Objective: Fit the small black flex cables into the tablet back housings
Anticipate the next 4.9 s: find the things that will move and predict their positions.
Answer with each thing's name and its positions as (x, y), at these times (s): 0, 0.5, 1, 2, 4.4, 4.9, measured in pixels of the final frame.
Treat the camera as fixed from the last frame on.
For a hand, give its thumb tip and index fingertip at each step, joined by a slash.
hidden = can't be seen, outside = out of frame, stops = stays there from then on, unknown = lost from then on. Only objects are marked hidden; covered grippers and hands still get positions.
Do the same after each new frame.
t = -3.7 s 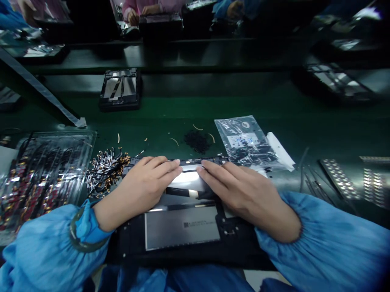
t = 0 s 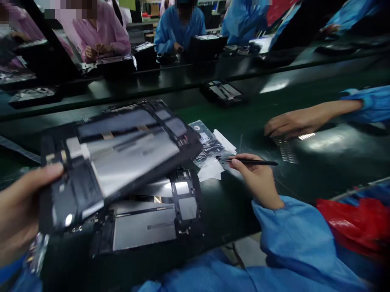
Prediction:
black tweezers: (249, 161) (244, 162) (242, 162) (162, 169) hidden hidden
right hand: (231, 160)/(235, 157) (225, 161)/(227, 158) (225, 160)/(226, 160) (148, 171)/(154, 173) unknown

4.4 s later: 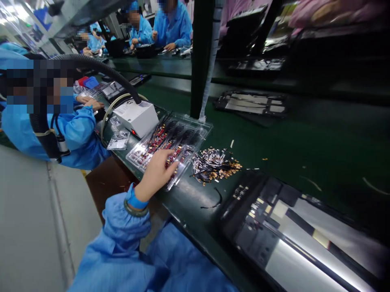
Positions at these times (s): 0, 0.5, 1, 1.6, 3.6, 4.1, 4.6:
small black flex cable: hidden (188, 173) (242, 183) (296, 207) outside outside outside
left hand: (175, 162)/(173, 154) (182, 171)/(183, 168) (237, 189)/(234, 190) (309, 215)/(303, 215) (293, 203)/(320, 197) (354, 229)/outside (341, 227)/(389, 246)

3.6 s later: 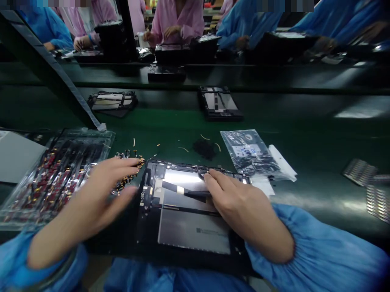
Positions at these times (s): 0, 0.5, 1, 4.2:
small black flex cable: (199, 174) (202, 175) (207, 179) hidden
left hand: (148, 188)/(156, 175) (186, 180)/(201, 177) (185, 181)/(202, 178) (112, 159)/(109, 156)
right hand: (220, 185)/(207, 179) (221, 187)/(208, 182) (240, 189)/(219, 182) unknown

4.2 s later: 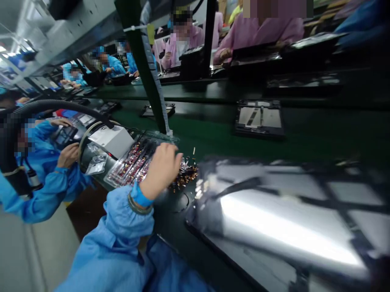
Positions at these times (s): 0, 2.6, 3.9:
small black flex cable: hidden (201, 157) (257, 194)
left hand: (181, 157)/(178, 154) (205, 162)/(201, 163) (269, 198)/(263, 210)

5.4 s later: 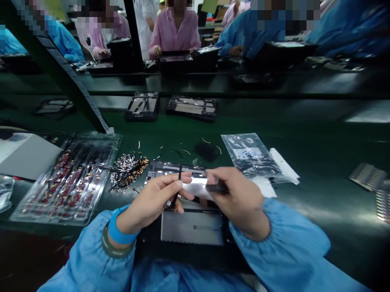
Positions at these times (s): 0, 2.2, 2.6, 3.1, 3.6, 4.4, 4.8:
black tweezers: (214, 188) (193, 194) hidden hidden hidden (272, 181) (225, 172)
small black flex cable: (179, 182) (193, 177) (194, 177) (201, 182) (202, 181) (201, 181) (198, 180)
left hand: (187, 181)/(193, 181) (135, 184)/(142, 170) (186, 186)/(193, 185) (184, 185)/(195, 181) stops
right hand: (208, 178)/(204, 177) (204, 186)/(198, 182) (204, 185)/(198, 182) (228, 192)/(212, 184) (226, 190)/(212, 182) (246, 177)/(227, 174) (208, 169)/(209, 173)

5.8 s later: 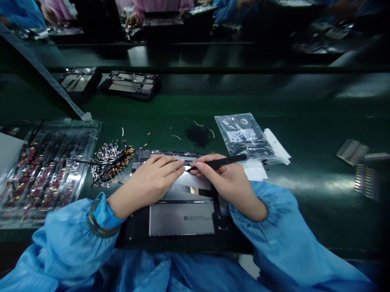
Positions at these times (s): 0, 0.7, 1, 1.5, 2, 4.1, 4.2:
black tablet housing with silver panels: (182, 195) (182, 195) (181, 197) (110, 176) (135, 179) (160, 86) (160, 86)
black tweezers: (218, 162) (267, 144) (298, 158) (270, 179) (248, 196) hidden (219, 144)
black foam sheet: hidden hidden hidden hidden (201, 210) (168, 105) (168, 105)
left hand: (174, 177)/(184, 170) (178, 167)/(177, 160) (173, 155)/(169, 158) (165, 160)/(159, 181) (179, 189)/(166, 199) (75, 174)/(81, 163) (73, 171)/(81, 162)
right hand: (197, 164)/(194, 170) (248, 137)/(247, 138) (290, 149)/(272, 143) unknown

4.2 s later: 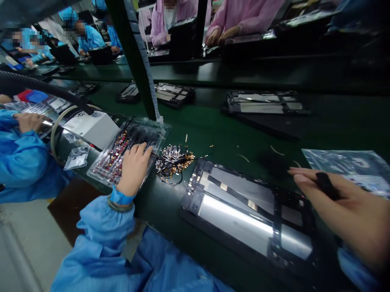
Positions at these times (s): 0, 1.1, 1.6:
black tweezers: (324, 183) (295, 238) outside
left hand: (147, 156)/(152, 151) (216, 198)/(223, 203) unknown
right hand: (296, 180)/(291, 174) (257, 214)/(250, 213) outside

